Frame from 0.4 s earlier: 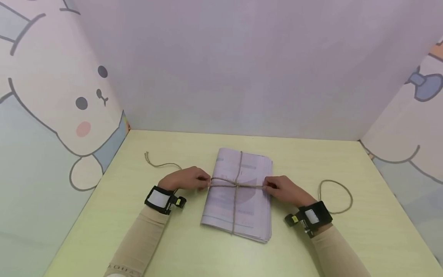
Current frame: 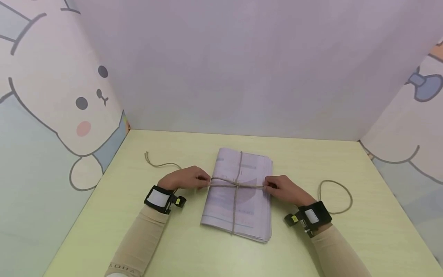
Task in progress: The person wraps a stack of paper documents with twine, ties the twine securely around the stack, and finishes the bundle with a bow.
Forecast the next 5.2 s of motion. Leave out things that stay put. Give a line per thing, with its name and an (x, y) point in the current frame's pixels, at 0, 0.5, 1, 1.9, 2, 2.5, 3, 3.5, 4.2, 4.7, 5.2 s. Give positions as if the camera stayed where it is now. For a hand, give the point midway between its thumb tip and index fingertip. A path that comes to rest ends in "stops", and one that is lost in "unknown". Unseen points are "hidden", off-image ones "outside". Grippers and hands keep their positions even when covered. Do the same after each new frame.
left hand: (209, 185) (208, 187) (211, 184) (232, 167) (232, 167) (233, 169) (232, 172) (234, 179) stops
right hand: (267, 189) (268, 189) (268, 189) (268, 190) (268, 190) (269, 190) (270, 190) (270, 190) (292, 185) (298, 173) (272, 183)

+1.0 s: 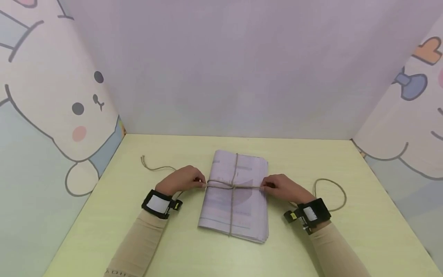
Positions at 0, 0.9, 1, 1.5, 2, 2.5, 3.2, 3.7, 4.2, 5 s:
left hand: (208, 185) (229, 168) (229, 167) (229, 170) (229, 173) (230, 180) (229, 179) (229, 179) (230, 180) (230, 182)
right hand: (264, 189) (265, 190) (264, 190) (265, 190) (266, 190) (266, 190) (288, 184) (293, 173) (269, 183) (253, 164)

